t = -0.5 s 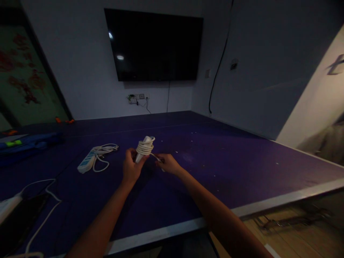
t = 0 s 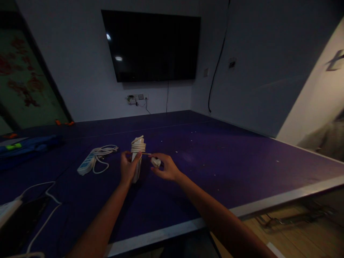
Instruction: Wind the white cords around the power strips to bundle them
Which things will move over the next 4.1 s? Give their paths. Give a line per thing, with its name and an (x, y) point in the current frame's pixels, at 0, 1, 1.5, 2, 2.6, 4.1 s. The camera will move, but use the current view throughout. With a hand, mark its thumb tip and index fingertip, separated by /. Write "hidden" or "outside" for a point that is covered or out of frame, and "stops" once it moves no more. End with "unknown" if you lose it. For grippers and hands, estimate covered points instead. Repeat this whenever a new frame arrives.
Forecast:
white power strip with wound cord: (138, 156) (146, 153) (150, 154) (157, 153) (163, 158) (195, 152)
left hand: (140, 152)/(132, 153) (148, 159)/(141, 152) (152, 162)/(147, 154) (159, 169)/(157, 160) (162, 167)/(159, 167) (162, 169)/(160, 172)
right hand: (151, 170)/(148, 158) (150, 170)/(148, 155) (149, 164)/(151, 151) (158, 155)/(162, 146) (159, 162)/(165, 149) (190, 150)/(199, 146)

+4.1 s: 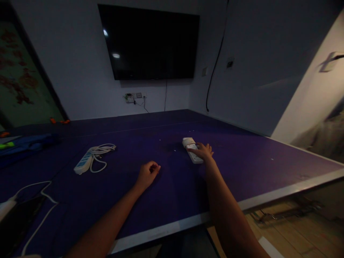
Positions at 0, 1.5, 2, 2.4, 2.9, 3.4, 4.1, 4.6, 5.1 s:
white power strip with blue sockets: (85, 161) (85, 161) (88, 158) (108, 161) (135, 165) (134, 167) (132, 168) stops
right hand: (188, 149)/(197, 144) (157, 162)/(156, 162) (157, 162)/(156, 162) (157, 162)/(155, 156) (155, 164)/(154, 159) (165, 149)/(165, 151) (164, 147)/(162, 153) (157, 162)/(155, 162) (160, 150)/(160, 153)

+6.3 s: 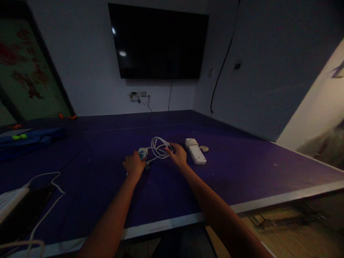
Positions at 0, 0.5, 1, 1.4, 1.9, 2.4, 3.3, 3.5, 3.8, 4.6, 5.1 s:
white power strip with blue sockets: (137, 162) (135, 155) (119, 145) (104, 147) (120, 144) (125, 146) (155, 156) (156, 157) (142, 147) (150, 150) (143, 150)
left hand: (145, 159)/(137, 154) (139, 151)/(129, 148) (121, 144)/(112, 144) (108, 147)/(96, 149) (125, 145)/(114, 143) (130, 148)/(120, 144) (153, 165)/(149, 156) (154, 166)/(149, 155) (144, 154)/(138, 143) (151, 157)/(148, 145) (149, 154)/(145, 144)
right hand: (165, 149)/(168, 145) (176, 144)/(175, 144) (173, 147)/(173, 146) (156, 168)/(156, 159) (169, 136)/(167, 137) (175, 115)/(173, 115) unknown

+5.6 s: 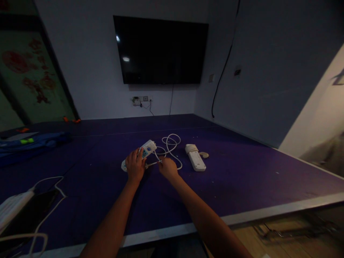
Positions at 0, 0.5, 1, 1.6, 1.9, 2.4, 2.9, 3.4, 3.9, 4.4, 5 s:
white power strip with blue sockets: (139, 156) (142, 157) (144, 161) (143, 161) (142, 162) (141, 164) (137, 162) (141, 163) (151, 168) (153, 168) (146, 164)
left hand: (146, 159)/(143, 148) (149, 160)/(146, 150) (150, 163)/(149, 152) (152, 162)/(146, 151) (151, 162)/(148, 151) (154, 166)/(148, 153) (150, 161)/(143, 150) (156, 166)/(150, 153) (166, 179)/(161, 159) (167, 178)/(161, 154) (159, 164)/(149, 148)
right hand: (159, 163)/(159, 161) (158, 164)/(158, 165) (156, 165)/(157, 166) (155, 166)/(155, 166) (154, 166)/(154, 167) (153, 169)/(154, 168) (153, 169)/(154, 165) (158, 158)/(159, 157) (162, 156)/(163, 155) (165, 153)/(164, 158) (160, 162)/(155, 162)

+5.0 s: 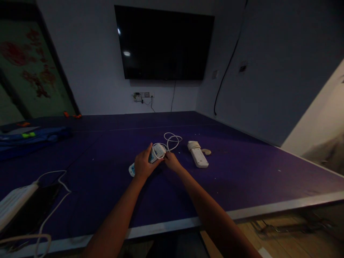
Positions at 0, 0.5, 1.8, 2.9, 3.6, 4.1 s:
white power strip with blue sockets: (148, 160) (149, 160) (138, 158) (145, 160) (147, 165) (150, 165)
left hand: (161, 160)/(152, 144) (161, 160)/(152, 148) (147, 150)/(140, 144) (157, 158)/(153, 153) (162, 170)/(157, 157) (165, 175)/(159, 160)
right hand: (162, 158)/(157, 158) (160, 161)/(156, 158) (159, 160)/(156, 157) (159, 158)/(158, 155) (157, 162)/(156, 158) (162, 156)/(163, 153)

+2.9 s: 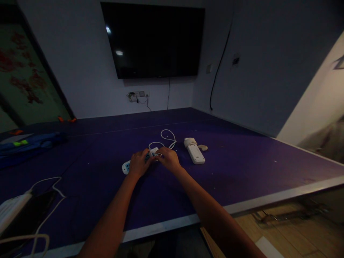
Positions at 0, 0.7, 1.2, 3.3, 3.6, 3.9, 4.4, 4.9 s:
white power strip with blue sockets: (141, 161) (144, 165) (147, 165) (151, 160) (147, 159) (138, 158) (133, 158) (138, 158)
left hand: (154, 158)/(149, 153) (159, 170)/(154, 157) (162, 174)/(155, 159) (164, 165)/(155, 146) (159, 160)/(149, 146) (150, 153)/(136, 145) (146, 152)/(132, 145) (146, 152)/(139, 145)
right hand: (156, 157)/(155, 155) (153, 161)/(153, 158) (158, 155)/(159, 152) (160, 153)/(159, 153) (156, 156)/(155, 157) (155, 161)/(153, 164) (152, 160)/(149, 159) (153, 158)/(152, 158)

